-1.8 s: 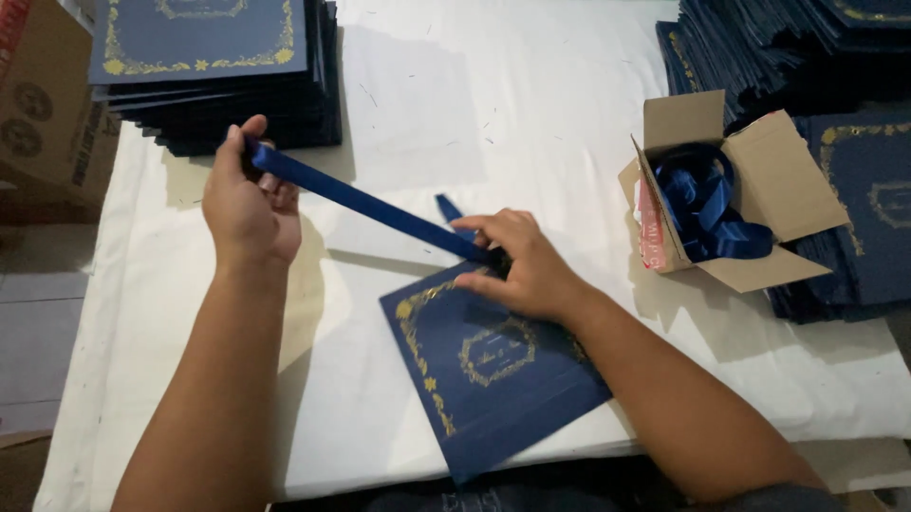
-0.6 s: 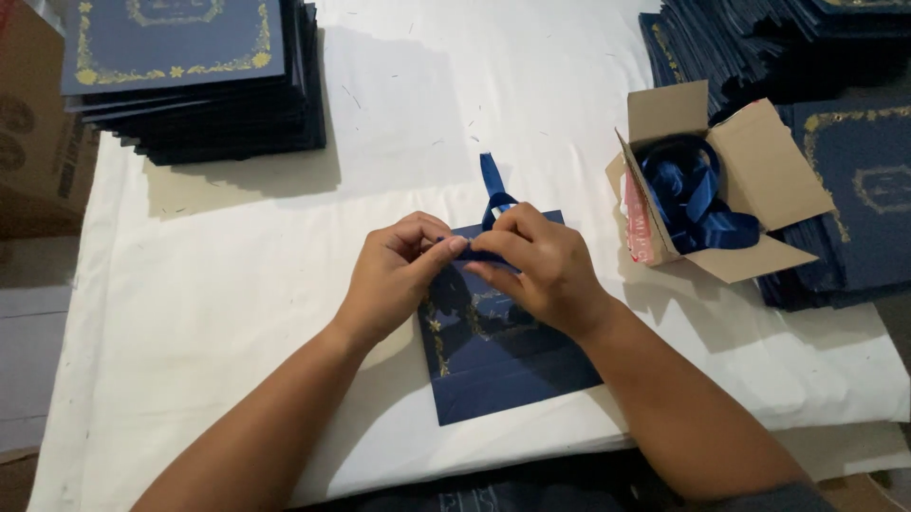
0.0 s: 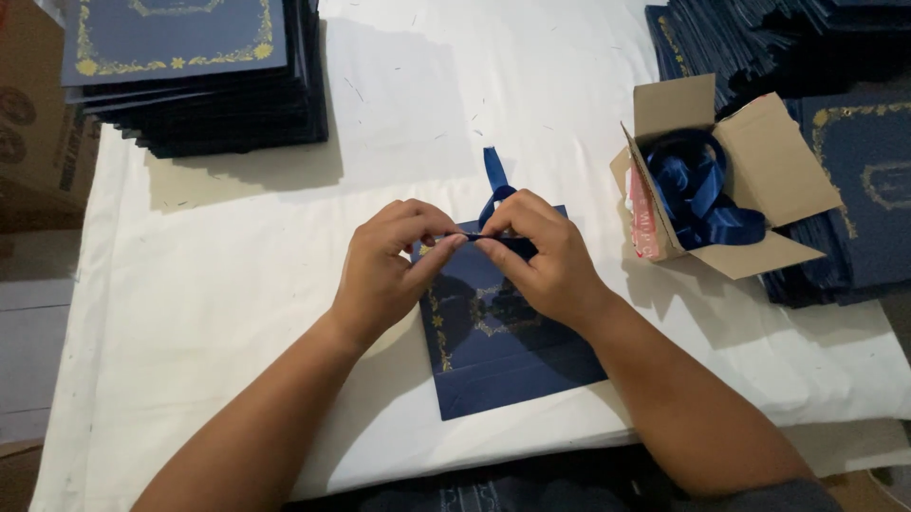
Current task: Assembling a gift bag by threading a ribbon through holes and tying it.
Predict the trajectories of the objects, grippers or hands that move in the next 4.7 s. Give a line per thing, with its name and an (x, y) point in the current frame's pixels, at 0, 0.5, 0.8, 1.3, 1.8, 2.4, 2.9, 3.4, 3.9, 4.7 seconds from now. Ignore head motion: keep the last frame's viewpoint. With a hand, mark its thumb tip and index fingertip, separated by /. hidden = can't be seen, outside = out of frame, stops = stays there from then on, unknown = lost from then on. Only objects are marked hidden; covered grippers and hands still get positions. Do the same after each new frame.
left hand: (460, 238)/(460, 232) (446, 215)/(460, 228) (465, 239)/(470, 230) (464, 252)/(468, 242) (456, 254)/(464, 244) (456, 249)/(471, 239) (466, 246)/(471, 251) (460, 242)/(466, 257) (447, 246)/(442, 229) (436, 241)/(461, 249)
right hand: (478, 237)/(480, 238) (480, 240)/(475, 244) (480, 241)/(476, 248) (480, 245)/(473, 244) (479, 248)/(472, 249) (479, 243)/(474, 242) (481, 244)/(477, 246) (477, 245)/(476, 244) (476, 236)/(477, 236) (469, 258)/(478, 263)

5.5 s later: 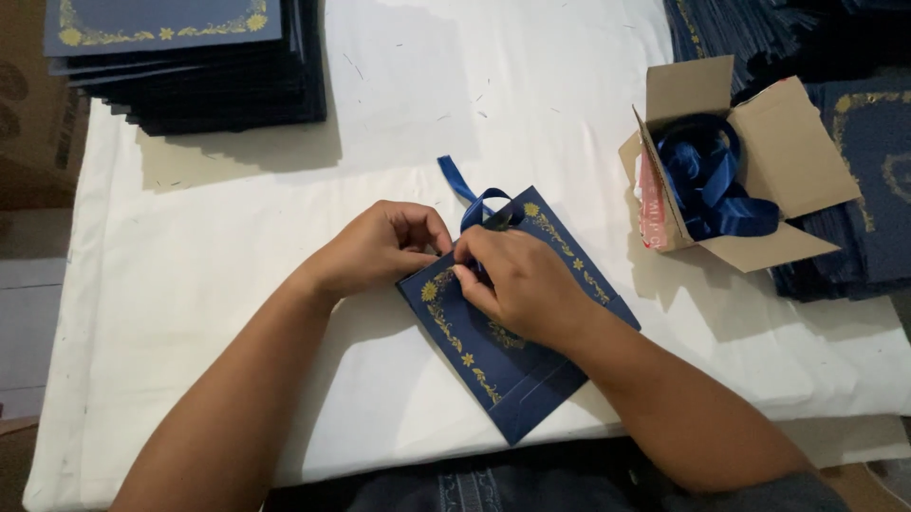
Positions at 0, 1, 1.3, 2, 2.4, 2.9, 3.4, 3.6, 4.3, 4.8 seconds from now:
navy paper gift bag with gold print: (520, 313) (534, 341) (537, 346) (451, 373) (455, 385) (450, 377) stops
blue satin ribbon: (477, 213) (479, 272) (483, 276) (455, 283) (451, 295) (443, 255) (448, 227) (458, 218) (445, 233) (443, 236)
left hand: (458, 276)/(463, 262) (362, 174)/(344, 134) (438, 265)/(407, 275) (420, 201)/(405, 216) (423, 221)/(407, 225) (413, 165)/(412, 155) (433, 189)/(436, 184) (447, 199)/(454, 192) (432, 192)/(441, 177) (432, 199)/(437, 194)
right hand: (453, 262)/(463, 266) (536, 183)/(524, 173) (498, 231)/(523, 233) (487, 213)/(501, 218) (505, 186)/(511, 194) (448, 174)/(449, 166) (441, 186)/(454, 193) (459, 171)/(465, 181) (430, 195)/(449, 180) (422, 206)/(440, 186)

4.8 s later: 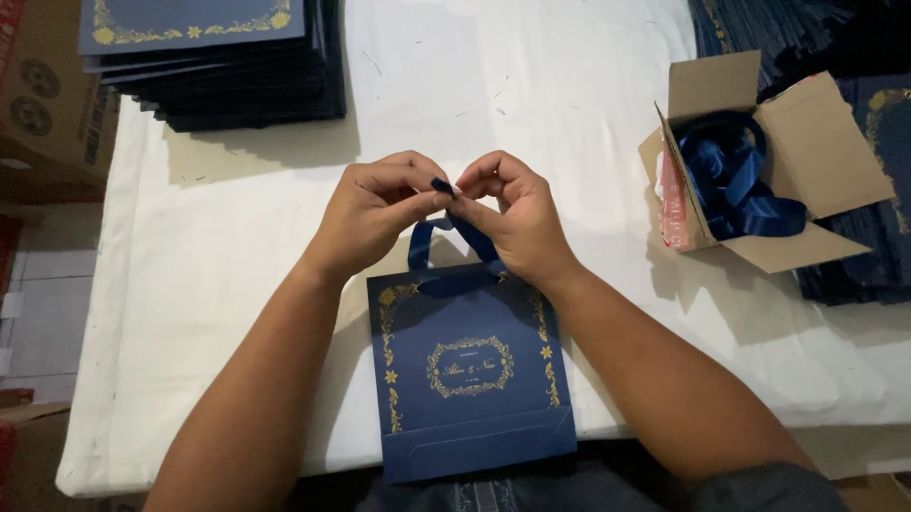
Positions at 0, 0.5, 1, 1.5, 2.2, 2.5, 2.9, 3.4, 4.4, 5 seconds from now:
navy paper gift bag with gold print: (470, 370) (453, 361) (451, 362) (449, 361) (463, 312) (443, 326) (444, 327) (429, 323) (440, 320) (442, 322)
blue satin ribbon: (463, 235) (451, 228) (447, 220) (431, 223) (446, 201) (438, 221) (440, 229) (429, 217) (448, 205) (442, 212)
left hand: (451, 197)/(456, 192) (429, 161)/(433, 164) (427, 157)/(433, 160) (417, 154)/(423, 162) (433, 170)/(429, 156) (427, 212)/(419, 135) (432, 230)/(439, 135) (431, 200)/(397, 76) (448, 190)/(418, 91) (441, 190)/(416, 103)
right hand: (441, 204)/(459, 184) (459, 209)/(461, 190) (447, 208)/(469, 211) (443, 212)/(431, 232) (456, 191)/(456, 195) (433, 212)/(436, 220) (435, 213)/(442, 230) (442, 212)/(445, 214) (459, 191)/(478, 201) (463, 199)/(453, 193)

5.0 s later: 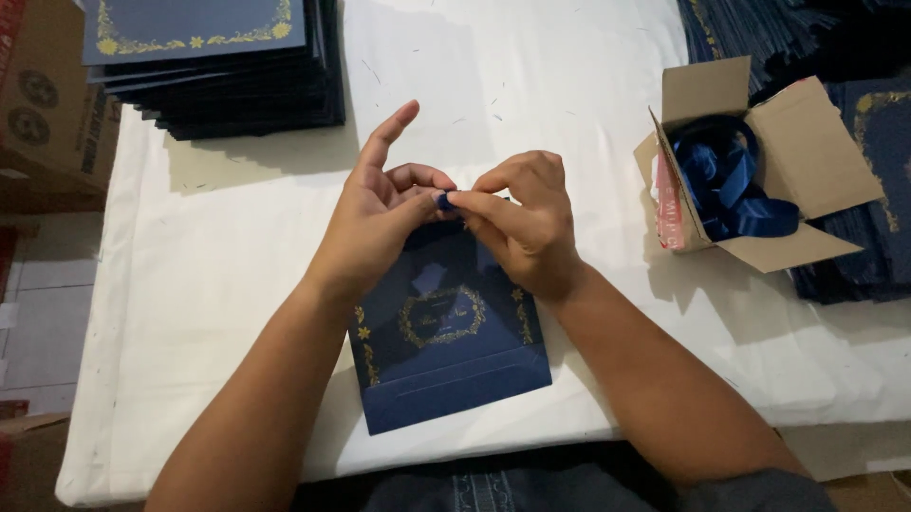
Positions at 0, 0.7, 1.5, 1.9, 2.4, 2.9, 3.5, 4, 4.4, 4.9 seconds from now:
navy paper gift bag with gold print: (444, 321) (448, 323) (454, 329) (456, 328) (457, 328) stops
blue satin ribbon: (443, 213) (443, 227) (459, 217) (462, 227) (459, 219) (450, 231) (440, 230) (448, 230) (456, 224) (457, 225)
left hand: (441, 193)/(415, 107) (446, 230)/(479, 153) (453, 196)/(440, 119) (469, 204)/(458, 170) (459, 189)/(463, 175) (451, 212)/(453, 204) (431, 190)/(438, 192) (442, 183)/(448, 188) (447, 182)/(454, 184) (448, 187)/(453, 179)
right hand: (463, 201)/(452, 196) (455, 227)/(459, 205) (459, 209)/(460, 192) (458, 202)/(465, 198) (474, 199)/(477, 199) (458, 210)/(459, 208) (453, 211)/(452, 199) (458, 193)/(449, 208) (466, 198)/(452, 213) (466, 191)/(455, 213)

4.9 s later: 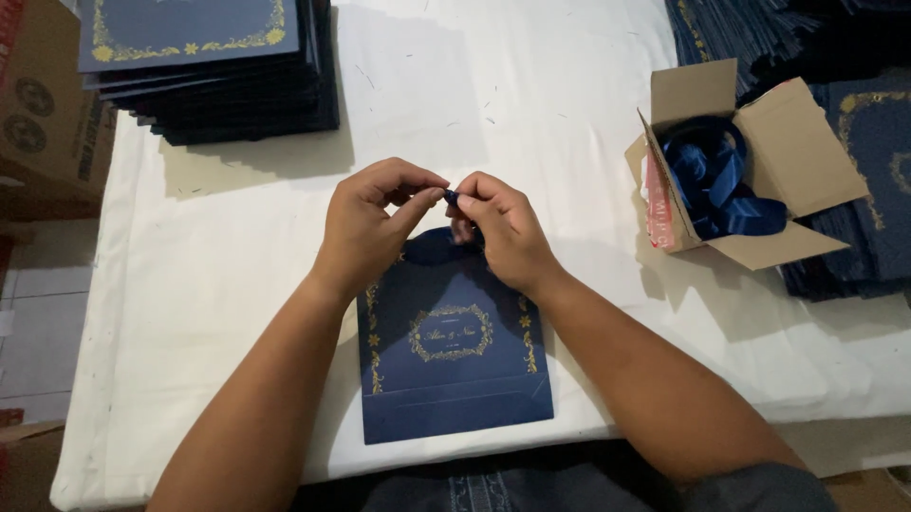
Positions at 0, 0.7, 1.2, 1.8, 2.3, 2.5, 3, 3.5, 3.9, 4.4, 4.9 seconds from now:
navy paper gift bag with gold print: (451, 337) (452, 337) (452, 337) (452, 338) (455, 353) (489, 337) (617, 377) (605, 397) (585, 364) (574, 320) (567, 308)
blue satin ribbon: (448, 228) (467, 217) (470, 227) (468, 214) (484, 217) (517, 208) (630, 300) (582, 384) (527, 373) (557, 359) (573, 339)
left hand: (439, 191)/(444, 183) (462, 229)/(472, 220) (460, 221)/(471, 214) (469, 225)/(471, 221) (424, 261)/(419, 255) (434, 275)/(424, 260) (513, 403)/(553, 374) (562, 445)/(574, 284) (557, 451)/(587, 283) (528, 399)/(524, 349) (506, 329)/(464, 247)
right hand: (457, 194)/(446, 216) (445, 219)/(453, 199) (468, 205)/(473, 199) (483, 175)/(480, 198) (527, 124)/(517, 135) (594, 68)/(575, 67) (739, 358)/(698, 256) (736, 509)/(652, 393) (528, 466)/(605, 378) (585, 399)/(598, 329) (660, 383)/(651, 286)

